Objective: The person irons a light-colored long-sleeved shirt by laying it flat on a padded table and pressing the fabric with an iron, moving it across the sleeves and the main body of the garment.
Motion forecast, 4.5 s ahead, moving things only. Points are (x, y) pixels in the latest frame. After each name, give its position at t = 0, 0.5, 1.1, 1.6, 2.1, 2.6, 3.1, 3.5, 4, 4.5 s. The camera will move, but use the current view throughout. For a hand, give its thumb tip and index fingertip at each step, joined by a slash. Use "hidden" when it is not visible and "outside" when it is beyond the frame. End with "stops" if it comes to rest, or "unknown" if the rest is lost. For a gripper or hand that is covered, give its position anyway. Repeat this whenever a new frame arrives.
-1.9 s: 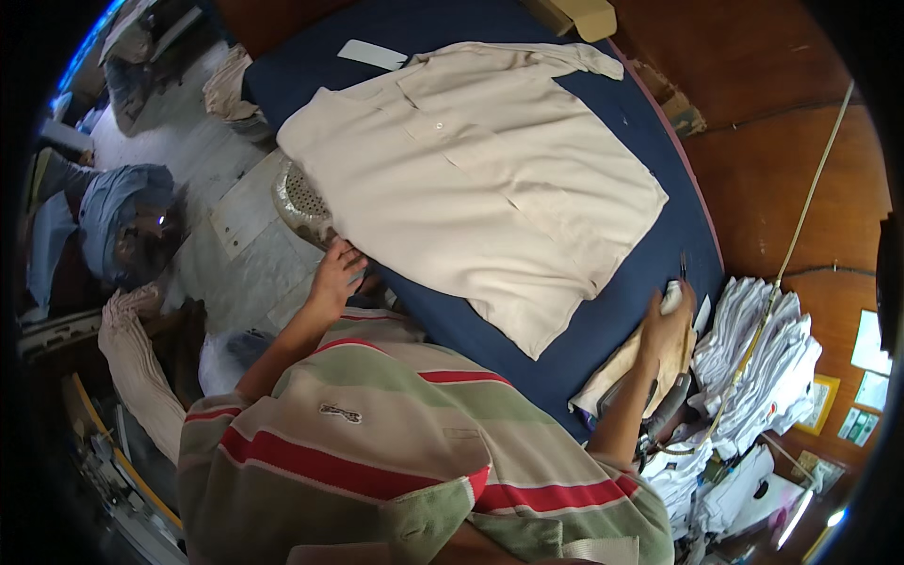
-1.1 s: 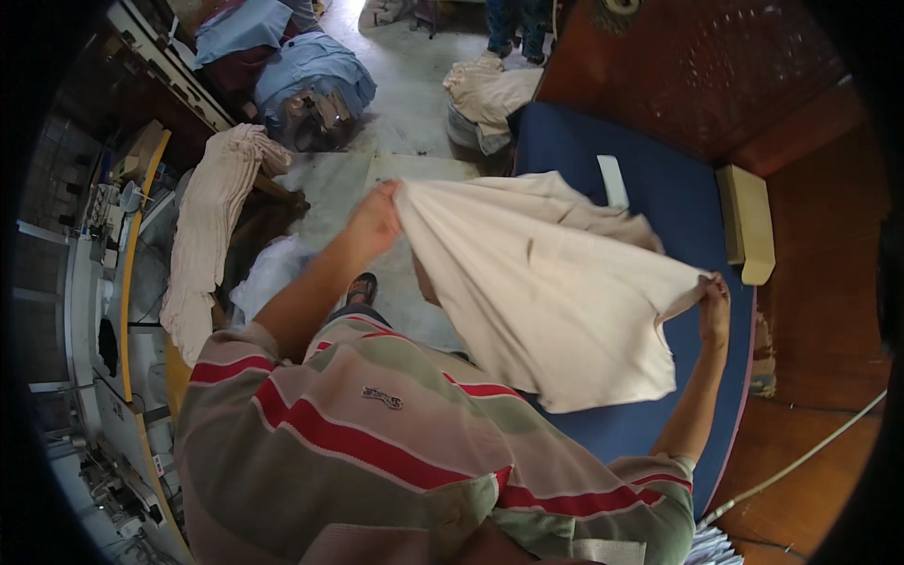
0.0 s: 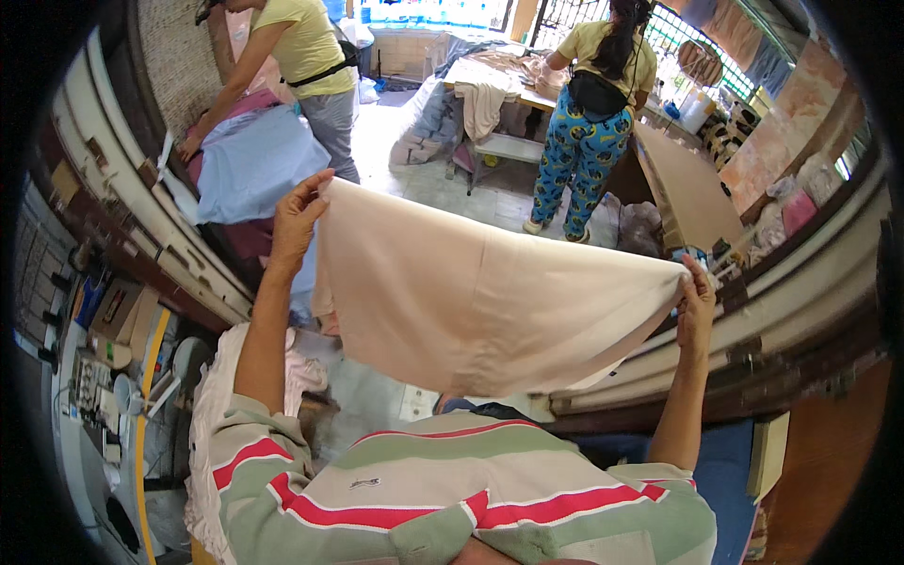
cream long-sleeved shirt: (480, 304) (499, 138) (485, 83) (483, 61) (523, 56) (485, 81) (488, 92) (488, 92) (488, 92) hidden
left hand: (326, 201)/(330, 174) (386, 67)/(390, 51) (410, 41)/(409, 40) (431, 16)/(431, 18) (501, 6)/(504, 5) (460, 53)/(463, 55) (457, 58)/(460, 54) (463, 97)/(472, 93) (484, 144)/(493, 152) (524, 232)/(526, 239)
right hand: (683, 276)/(683, 258) (623, 125)/(621, 106) (565, 95)/(564, 95) (542, 87)/(538, 89) (551, 62)/(555, 62) (471, 88)/(472, 87) (471, 104)/(474, 105) (492, 120)/(500, 126) (488, 31)/(493, 27) (484, 202)/(486, 209)

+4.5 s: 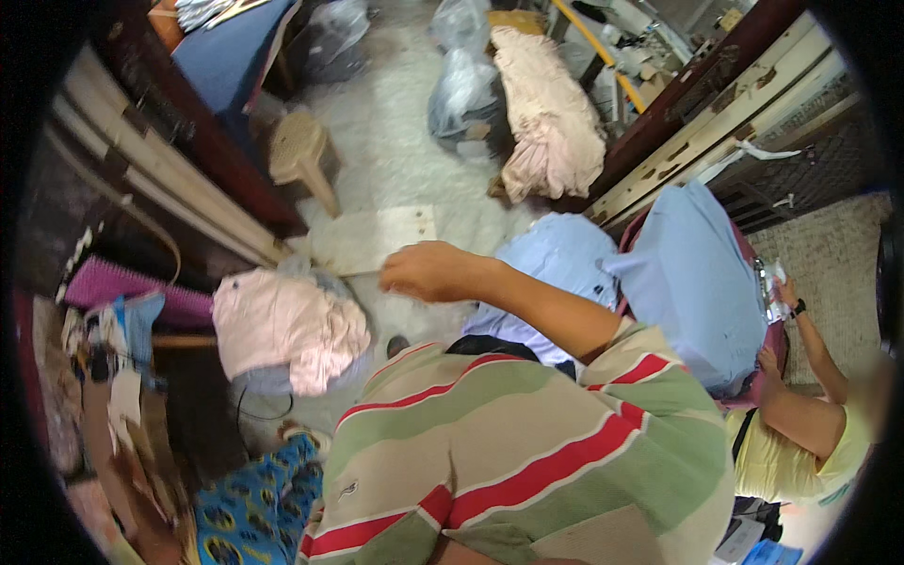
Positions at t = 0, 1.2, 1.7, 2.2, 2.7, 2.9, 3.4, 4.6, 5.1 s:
cream long-sleeved shirt: (548, 116) (536, 88) outside outside (227, 34) (230, 45) (235, 28) (211, 16) (208, 79)
left hand: (354, 436)/(349, 432) (349, 202)/(350, 208) (423, 18)/(405, 3) (267, 10)/(267, 13) (237, 58)/(223, 61) (270, 56)/(274, 70) (246, 53)/(238, 59) (180, 88)/(174, 107) (246, 55)/(236, 60)
right hand: (396, 296)/(391, 289) (591, 94)/(584, 98) outside outside (249, 25)/(241, 26) (243, 22)/(236, 22) outside/(247, 4) outside (200, 70)/(194, 72)

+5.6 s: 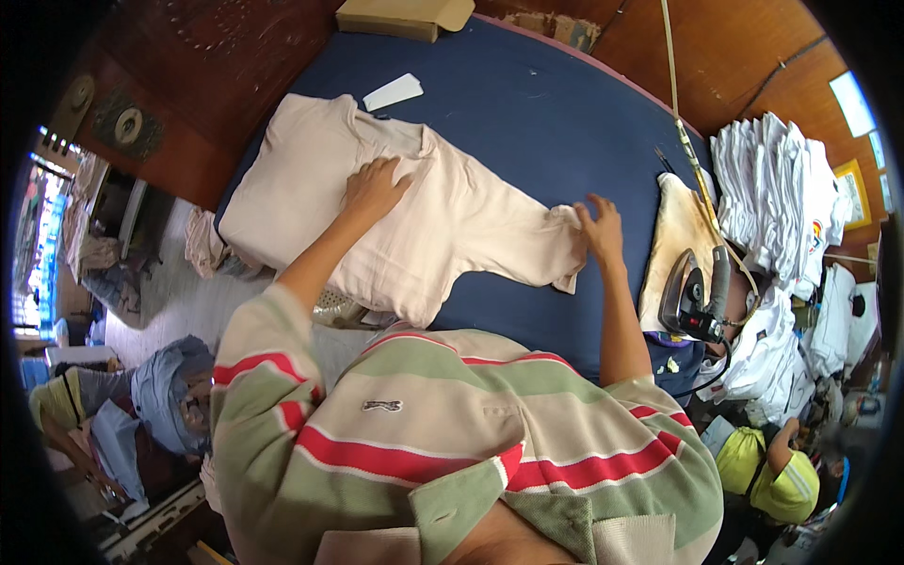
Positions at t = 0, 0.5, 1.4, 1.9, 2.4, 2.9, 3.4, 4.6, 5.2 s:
cream long-sleeved shirt: (374, 212) (418, 206) (420, 197) (390, 171) (379, 180) (390, 185) stops
left hand: (409, 177)/(395, 160) (435, 103)/(430, 105) (488, 140)/(485, 133) (468, 157)/(464, 135) (387, 213)/(380, 204) (425, 122)/(440, 113) (482, 155)/(490, 134) (518, 234)/(522, 198) (548, 236)/(554, 202)
right hand: (578, 205)/(588, 201) (584, 248)/(585, 241) (578, 190)/(584, 186) (579, 210)/(585, 189) (565, 252)/(567, 227) (544, 209)/(547, 188) (548, 219)/(555, 195) (551, 247)/(556, 219) (709, 264)/(740, 252)

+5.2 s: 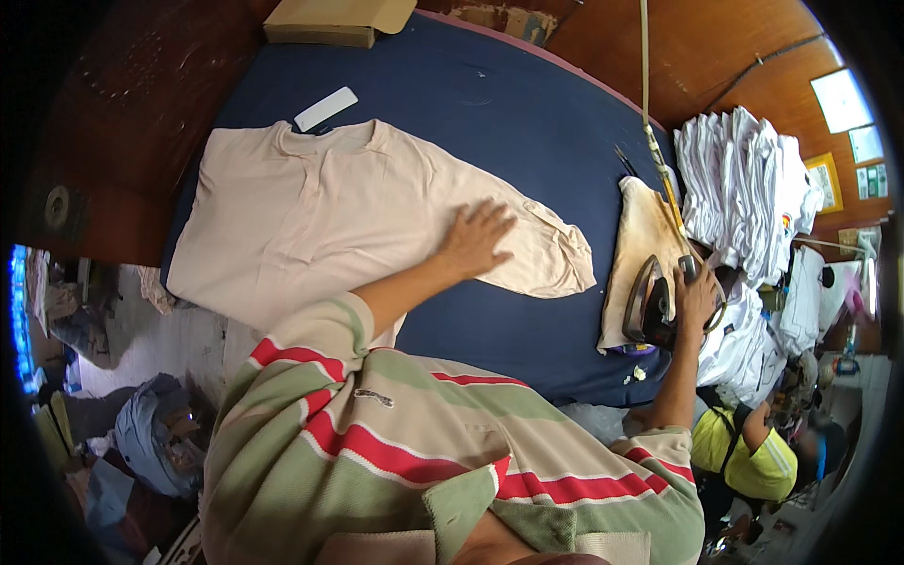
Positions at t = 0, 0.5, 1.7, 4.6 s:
cream long-sleeved shirt: (332, 219) (332, 219) (332, 219) (127, 93)
steam iron with gray handle: (660, 304) (639, 290) (462, 242) (653, 287)
left hand: (507, 255)/(512, 218) (449, 205)/(450, 175) (377, 135)/(391, 121) (121, 143)/(122, 140)
right hand: (677, 273)/(710, 260) (647, 273)/(667, 252) (452, 207)/(475, 191) unknown

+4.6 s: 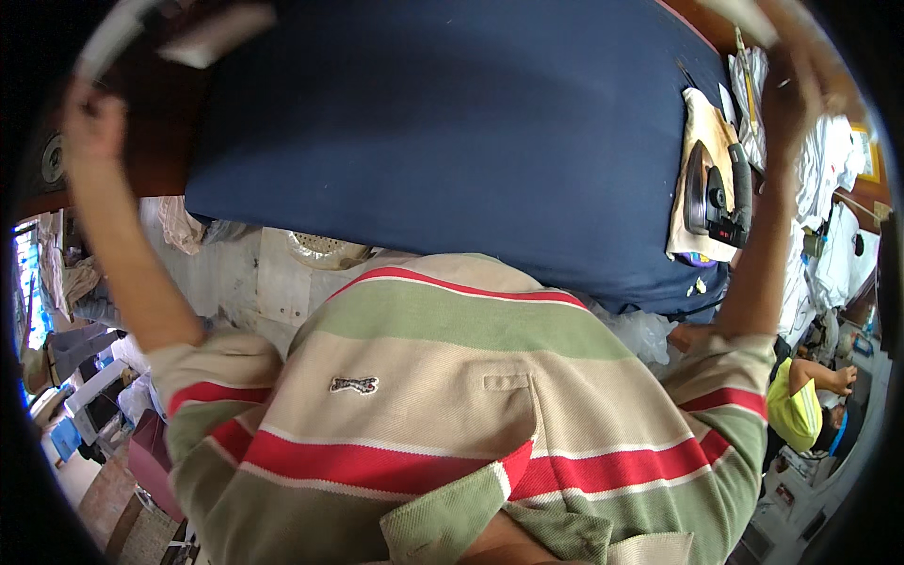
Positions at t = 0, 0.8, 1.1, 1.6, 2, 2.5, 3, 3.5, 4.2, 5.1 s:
cream long-sleeved shirt: (120, 35) (401, 72) (388, 85) (391, 72) (400, 87) (408, 104) (399, 68) (411, 66) (414, 61) (396, 71)
left hand: (121, 70)/(121, 69) (282, 156)/(273, 143) (301, 247)/(265, 235) (337, 128)/(333, 126) (363, 156)/(351, 152) (366, 200)/(349, 170) (510, 97)/(507, 88) (554, 112)/(567, 108) (558, 131)/(572, 105) (515, 113)/(512, 81)

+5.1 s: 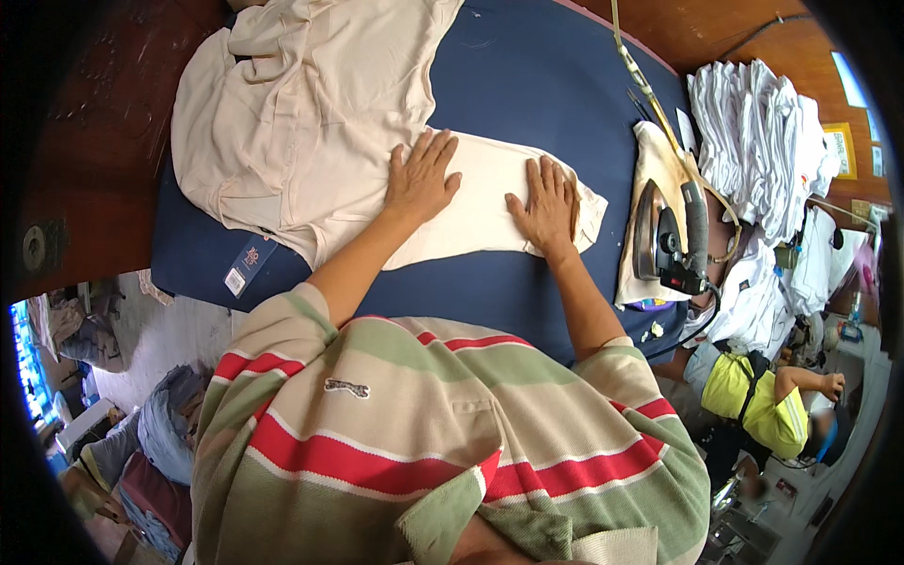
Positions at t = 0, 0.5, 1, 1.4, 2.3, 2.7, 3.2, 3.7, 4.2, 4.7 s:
cream long-sleeved shirt: (332, 127) (332, 127) (332, 127) (324, 135) (329, 184) stops
steam iron with gray handle: (670, 240) (666, 241) (670, 230) (633, 206) (493, 167) (496, 162) (487, 186) (443, 221) (502, 226) (430, 242)
left hand: (455, 177)/(452, 142) (620, 383)/(652, 397) outside (460, 148)/(465, 132) (418, 127)/(417, 117) (479, 267)/(490, 237) (339, 242)/(305, 220) (331, 250)/(312, 226) (331, 249)/(309, 224) (328, 248)/(299, 225)
right hand: (510, 198)/(531, 164) (663, 182)/(684, 163) (681, 204)/(689, 194) (641, 186)/(655, 146) (466, 133)/(494, 122) (467, 123)/(490, 109) (459, 158)/(489, 141) (423, 228)/(428, 196) (502, 249)/(493, 221) (402, 259)/(414, 224)

